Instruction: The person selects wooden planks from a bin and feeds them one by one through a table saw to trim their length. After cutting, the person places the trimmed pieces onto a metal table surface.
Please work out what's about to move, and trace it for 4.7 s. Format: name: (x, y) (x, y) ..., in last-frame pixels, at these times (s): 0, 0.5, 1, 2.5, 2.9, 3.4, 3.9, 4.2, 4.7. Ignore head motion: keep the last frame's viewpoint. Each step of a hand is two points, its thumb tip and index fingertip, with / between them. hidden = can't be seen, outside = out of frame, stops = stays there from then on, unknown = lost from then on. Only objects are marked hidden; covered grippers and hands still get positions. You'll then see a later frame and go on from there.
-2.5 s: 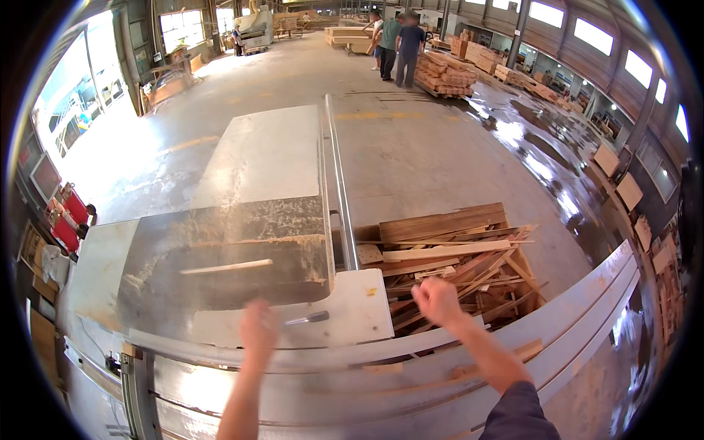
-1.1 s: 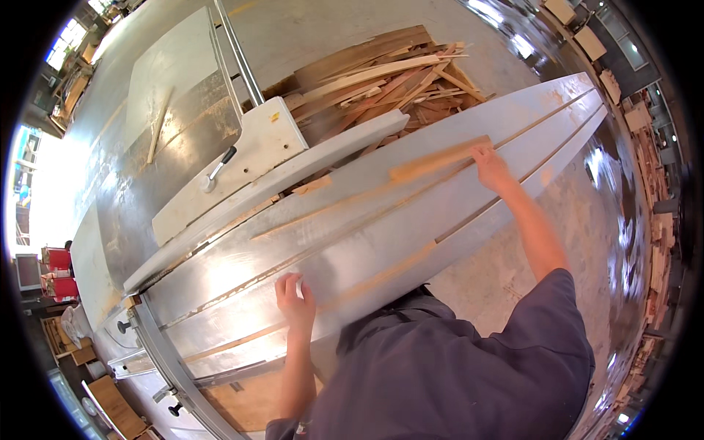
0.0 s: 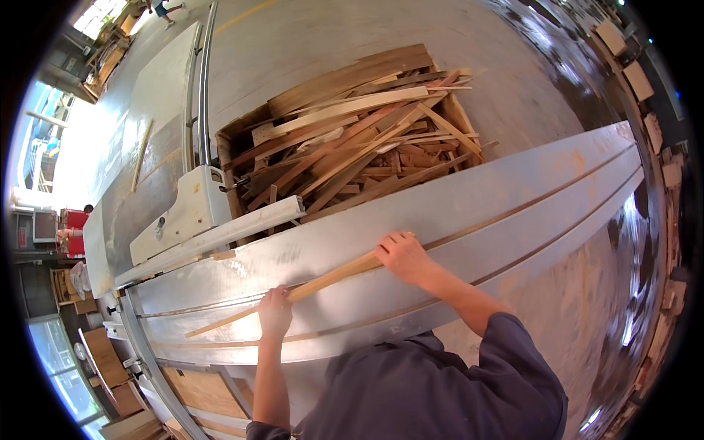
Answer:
tapered wooden piece with a thin tail: (310, 287) (316, 300) (337, 315) (349, 331) (356, 345) (361, 344) (351, 337) (346, 336) (339, 336)
long light-brown wooden slat: hidden (348, 178) (348, 178) (348, 178) (348, 178) (356, 173) (354, 168) (358, 160) (356, 145)
right hand: (387, 257)/(385, 253) (397, 194)/(401, 187) (423, 220)/(427, 217) (435, 168)/(440, 165) (424, 190)/(424, 188) (379, 166)/(378, 164) (390, 173)/(388, 170) (386, 169)/(390, 168) (404, 185)/(401, 184)

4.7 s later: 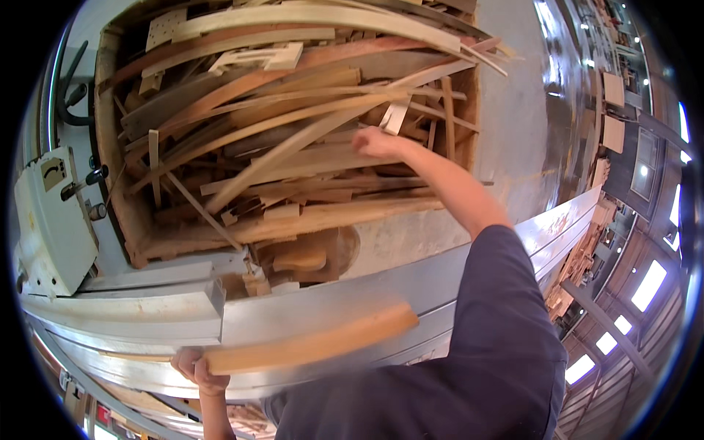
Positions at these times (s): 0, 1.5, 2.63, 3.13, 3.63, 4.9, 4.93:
tapered wooden piece with a thin tail: (264, 354) (266, 343) (170, 435) (133, 404) (155, 378) (229, 354) (229, 353)
short narrow wooden stick: (449, 119) (479, 126) (414, 100) stops
left hand: (217, 357)/(206, 357) (212, 350)/(202, 350) outside/(176, 426) (141, 410)/(130, 398) (165, 381)/(155, 370) (190, 351)/(184, 349) (190, 350)/(184, 348)
right hand: (360, 153)/(355, 147) (479, 130)/(484, 125) (297, 404)/(285, 393) (293, 390)/(285, 378) (318, 371)/(315, 363) (427, 305)/(434, 304) (437, 285)/(443, 285)

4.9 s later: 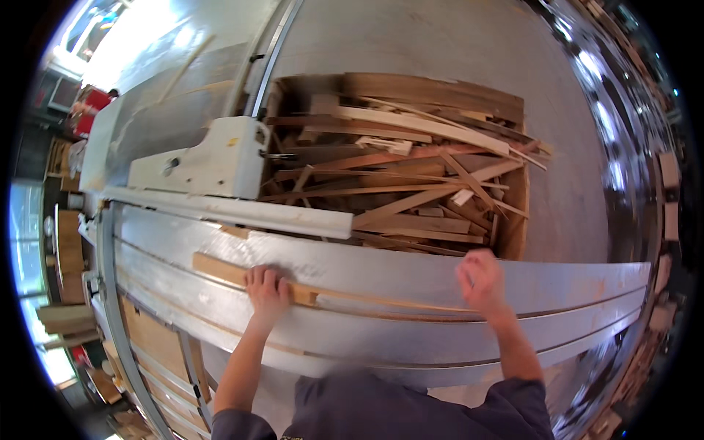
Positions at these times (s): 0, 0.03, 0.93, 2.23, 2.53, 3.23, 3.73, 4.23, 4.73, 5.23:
tapered wooden piece with a thin tail: (308, 295) (309, 295) (301, 307) (307, 310) (307, 311) (305, 313) (309, 312) (308, 314) (306, 315) (305, 321)
pale straight wooden plank: (418, 232) (418, 232) (418, 232) (418, 232) (418, 232) (418, 232) (418, 232) (418, 232) (418, 232) (397, 235)
long light-brown wooden slat: (429, 196) (429, 196) (429, 196) (429, 196) (429, 196) (429, 196) (429, 196) (409, 214) (415, 191) (415, 191)
short wide tan board: (410, 164) (410, 164) (410, 164) (406, 181) (408, 178) (406, 183) (406, 183) (406, 183) hidden hidden
left hand: (282, 277)/(278, 274) (282, 277)/(279, 273) (277, 287)/(271, 283) (279, 287)/(273, 283) (278, 287)/(272, 283) (278, 288)/(273, 284) (278, 289)/(273, 283) (276, 290)/(272, 284) (273, 291)/(269, 284) (270, 296)/(262, 275)
right hand: (459, 266)/(464, 265) (465, 252)/(469, 252) (443, 186)/(442, 179) (449, 192)/(450, 182) (446, 190)/(451, 190) (419, 198)/(417, 194) (420, 208)/(418, 203) (416, 214)/(416, 211) (425, 225)/(422, 220) (422, 248)/(421, 243)

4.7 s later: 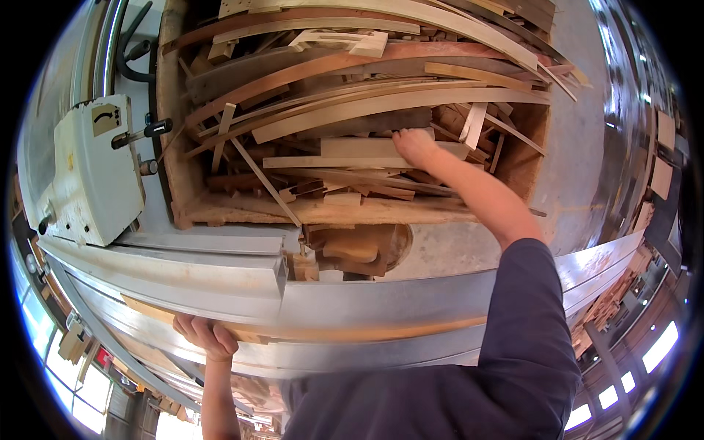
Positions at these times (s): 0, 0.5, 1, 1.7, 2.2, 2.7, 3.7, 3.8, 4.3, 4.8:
tapered wooden piece with a thin tail: (266, 333) (267, 339) (267, 337) (268, 335) (266, 321) (299, 352) stops
pale straight wooden plank: (368, 162) (366, 163) (368, 162) (382, 160) (418, 335) outside (113, 347) (103, 328) (94, 311) (140, 384)
left hand: (216, 325)/(209, 317) (217, 328)/(196, 305) unknown
right hand: (406, 145)/(401, 138) (403, 172)/(400, 164) (405, 174)/(402, 164) (404, 164)/(415, 163) (496, 223)/(492, 217) (381, 405)/(371, 381) (300, 304)/(295, 295) (292, 273)/(300, 264) (284, 238)/(295, 243) (552, 374)/(553, 337)

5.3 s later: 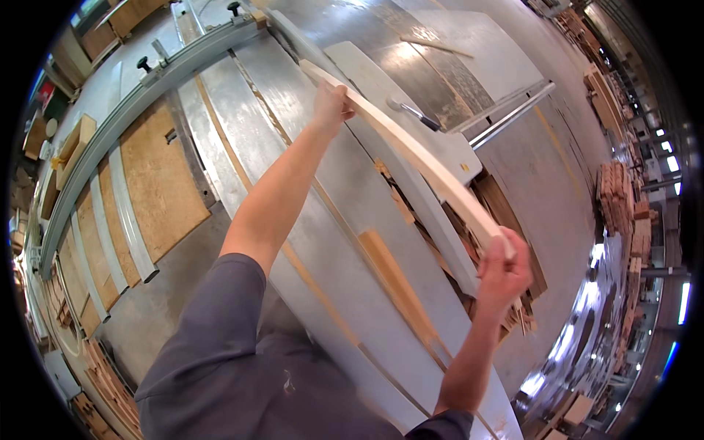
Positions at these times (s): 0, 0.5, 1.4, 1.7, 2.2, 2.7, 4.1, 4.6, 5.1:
pale straight wooden plank: (409, 148) (546, 350) (462, 192) (467, 190) (468, 182) (456, 209) (406, 178) (394, 163) (381, 151)
left hand: (348, 88)/(341, 82) (527, 326)/(507, 305) (332, 299)/(336, 301) (336, 300)/(340, 307) (285, 258)/(292, 250) (295, 262)/(300, 260) (353, 159)/(338, 145) (369, 137)/(353, 117) (351, 114)/(335, 97)

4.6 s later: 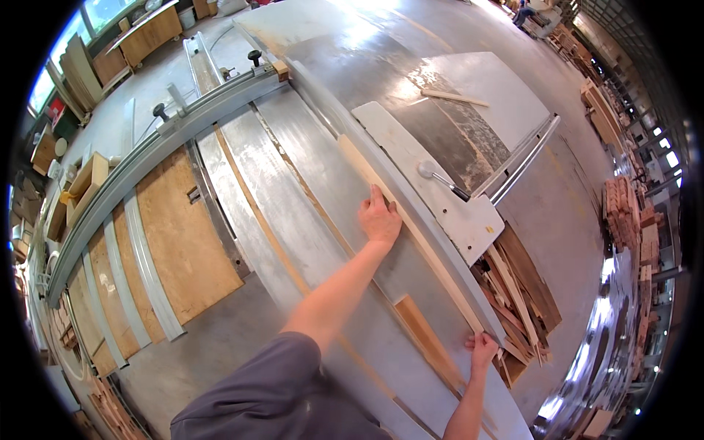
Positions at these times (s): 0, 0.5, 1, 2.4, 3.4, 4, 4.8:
pale straight wooden plank: (416, 229) (404, 218) (395, 206) (365, 167) (352, 155) (349, 154) (344, 148)
left hand: (393, 205)/(377, 186) (374, 180)/(358, 164) (364, 170)/(348, 154) (365, 170)/(350, 154) (360, 168)/(346, 154) (355, 165)/(343, 150) (376, 193)/(362, 175)
right hand: (478, 332)/(473, 337) (466, 316)/(464, 320) (460, 304)/(458, 310) (431, 262)/(433, 267) (415, 245)/(417, 250) (409, 239)/(411, 245) (401, 230)/(404, 237)

